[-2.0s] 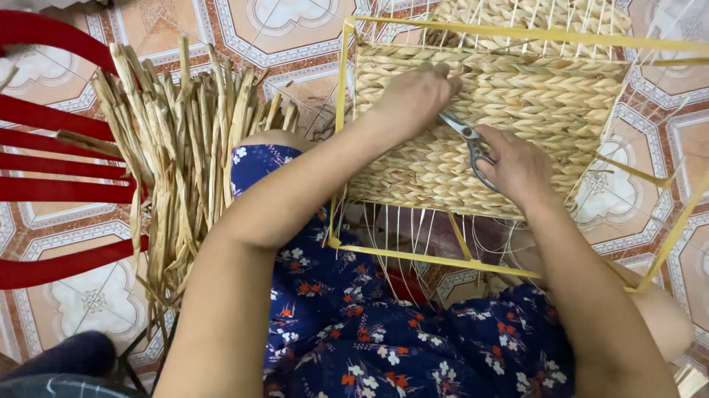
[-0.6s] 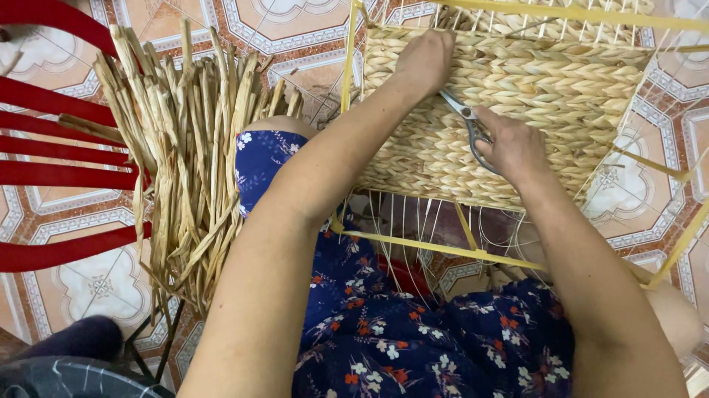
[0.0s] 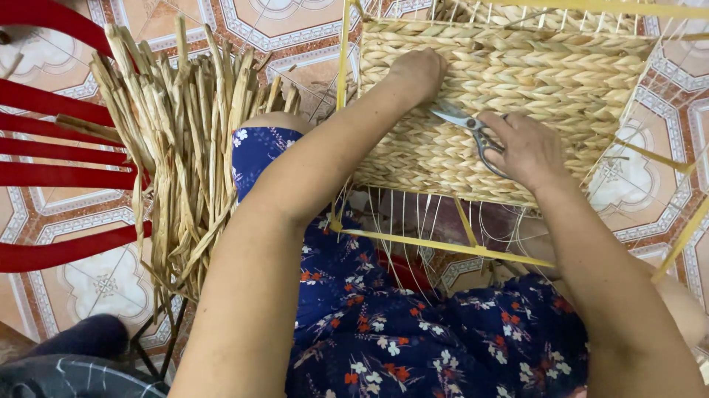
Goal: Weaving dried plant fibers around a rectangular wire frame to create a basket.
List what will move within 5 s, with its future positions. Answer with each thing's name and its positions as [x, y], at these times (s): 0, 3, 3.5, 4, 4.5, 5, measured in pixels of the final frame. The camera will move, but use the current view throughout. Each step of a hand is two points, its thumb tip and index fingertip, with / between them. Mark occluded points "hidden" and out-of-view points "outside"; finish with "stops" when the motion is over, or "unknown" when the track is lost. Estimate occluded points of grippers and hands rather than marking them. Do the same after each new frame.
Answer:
metal scissors: [474, 125] hidden [578, 222] [497, 178] [480, 174] [440, 165]
woven basket on yellow wire frame: [496, 111] [479, 271] [491, 263] [502, 232] [503, 225] [495, 223]
left hand: [431, 81]/[434, 71] [376, 123]/[399, 60] [342, 169]/[354, 86] [364, 166]/[375, 160] [389, 160]/[391, 154] [372, 156]/[370, 148]

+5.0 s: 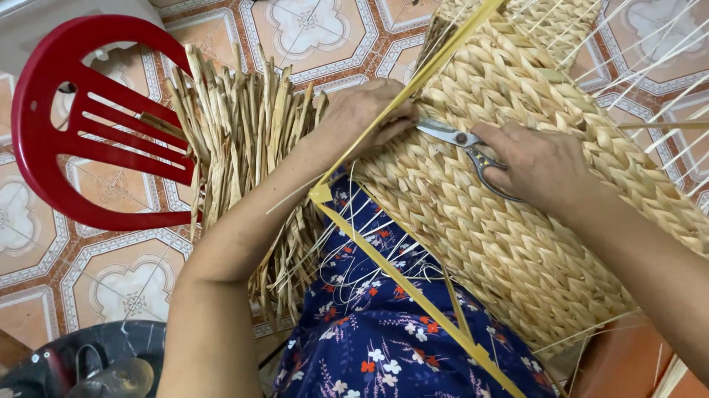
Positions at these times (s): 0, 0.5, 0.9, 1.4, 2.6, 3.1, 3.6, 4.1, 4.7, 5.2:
metal scissors: [464, 139] [513, 158] [503, 178] [503, 181] [503, 201] [515, 192] [484, 190] [488, 190] [454, 184] [494, 186]
left hand: [409, 125]/[408, 118] [400, 129]/[412, 121] [442, 156]/[450, 143] [440, 158]/[439, 154] [438, 186]/[438, 179] [428, 200]/[435, 190] [425, 176]/[428, 167] [422, 162]/[425, 153] [398, 181]/[398, 167] [414, 164]/[411, 155]
right hand: [486, 170]/[477, 130] [540, 192]/[529, 146] [532, 212]/[518, 168] [532, 213]/[515, 170] [540, 226]/[514, 189] [549, 222]/[524, 176] [515, 224]/[495, 178] [516, 223]/[499, 185] [481, 211]/[465, 175] [526, 217]/[510, 183]

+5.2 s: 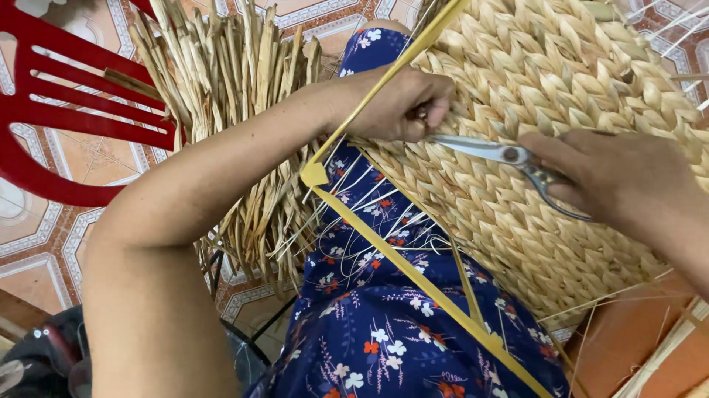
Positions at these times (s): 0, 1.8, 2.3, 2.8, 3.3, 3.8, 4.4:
metal scissors: [513, 155] hidden hidden hidden [591, 286] [527, 223] [497, 194]
woven basket on yellow wire frame: [537, 138] [552, 160] [569, 169] [564, 168] [547, 162] [545, 158] [541, 155]
left hand: [419, 133]/[415, 123] [284, 212]/[296, 221] [436, 185]/[443, 172] [488, 160]/[484, 150] [464, 162]/[454, 158] [461, 167]/[451, 163] [459, 139]/[451, 136]

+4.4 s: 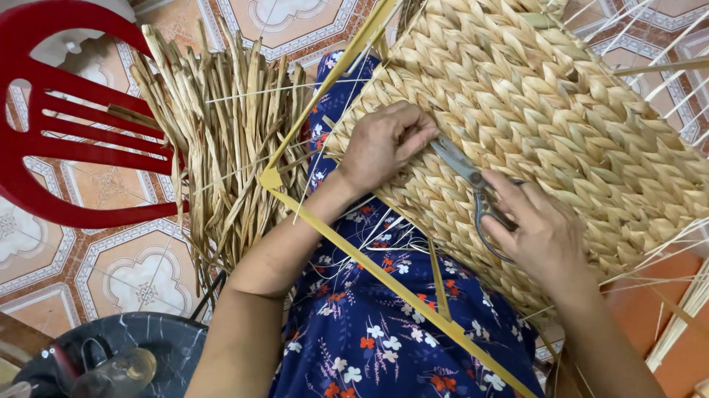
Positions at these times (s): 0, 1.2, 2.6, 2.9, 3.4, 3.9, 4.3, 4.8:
metal scissors: [477, 180] [535, 197] [482, 236] [476, 247] [495, 251] [470, 234] [463, 234] [526, 214]
woven basket on yellow wire frame: [512, 138] [527, 143] [483, 142] [488, 144] [492, 157] [502, 155] [526, 149] [530, 150]
left hand: [436, 131]/[428, 130] [481, 126]/[474, 120] [385, 192]/[383, 186] [402, 216]/[401, 205] [393, 201]/[390, 198] [410, 202]/[408, 197] [405, 188]/[402, 186] [476, 138]/[479, 130]
right hand: [486, 219]/[490, 171] [535, 230]/[548, 185] [499, 275]/[489, 227] [498, 287]/[482, 236] [509, 291]/[502, 243] [487, 273]/[477, 228] [480, 270]/[475, 227] [529, 250]/[539, 205]

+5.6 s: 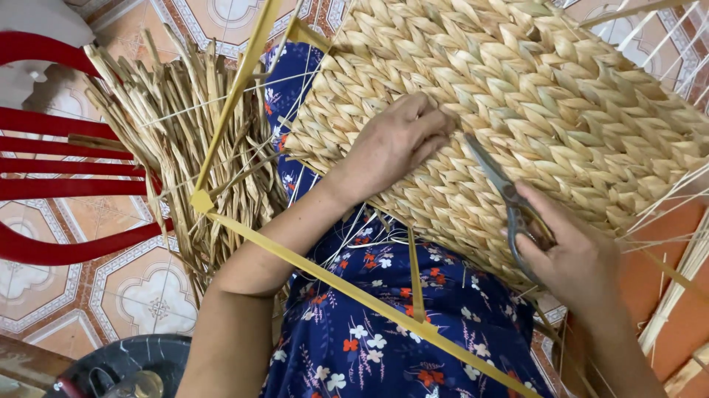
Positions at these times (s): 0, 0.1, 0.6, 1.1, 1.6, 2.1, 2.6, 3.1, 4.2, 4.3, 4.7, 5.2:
metal scissors: [511, 193] [517, 198] [500, 190] [510, 191] [570, 223] [534, 197] [536, 198] [530, 192] [519, 244] [510, 257] [503, 260] [503, 254]
woven basket on yellow wire frame: [487, 122] [488, 125] [493, 134] [495, 137] [500, 140] [495, 128] [499, 128] [494, 126] [476, 134] [478, 133] stops
left hand: [450, 142]/[448, 128] [454, 145]/[447, 132] [448, 140]/[440, 135] [459, 130]/[446, 126] [519, 165]/[519, 151] [509, 150]/[499, 141] [517, 145]/[508, 137] [514, 139]/[502, 134] [422, 187]/[420, 189] [421, 216]/[417, 209] [430, 234]/[436, 229] [443, 207]/[429, 189]
right hand: [513, 230]/[519, 188] [519, 237]/[527, 191] [505, 231]/[512, 180] [514, 224]/[524, 184] [561, 263]/[586, 216] [531, 236]/[550, 192] [530, 239]/[550, 191] [524, 233]/[545, 186] [537, 288]/[529, 236] [529, 294]/[520, 245] [525, 302]/[506, 245] [525, 293]/[513, 243]

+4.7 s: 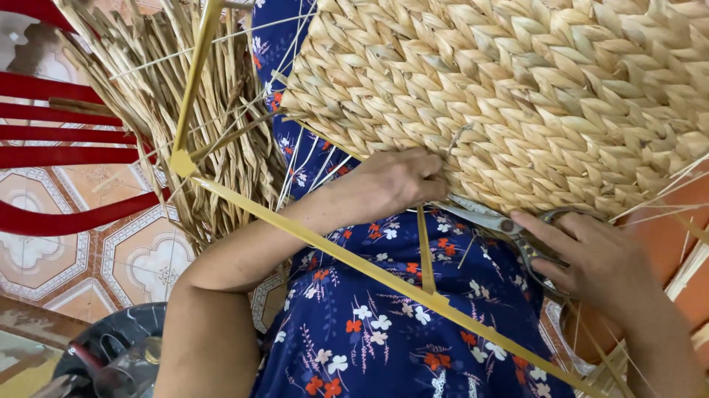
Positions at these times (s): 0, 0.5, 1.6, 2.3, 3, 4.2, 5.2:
metal scissors: [508, 226] [509, 219] [647, 209] outside [688, 75] [577, 51] [574, 62]
woven basket on yellow wire frame: [493, 83] [493, 82] [505, 75] outside outside outside outside
left hand: [432, 198]/[439, 193] [447, 169]/[432, 149] [238, 122]/[222, 36] outside outside outside [506, 11]/[514, 3]
right hand: [530, 269]/[513, 209] [530, 259]/[521, 208] [625, 248]/[667, 207] [667, 153]/outside [659, 117]/outside [580, 83]/[592, 44] [572, 96]/[587, 58]

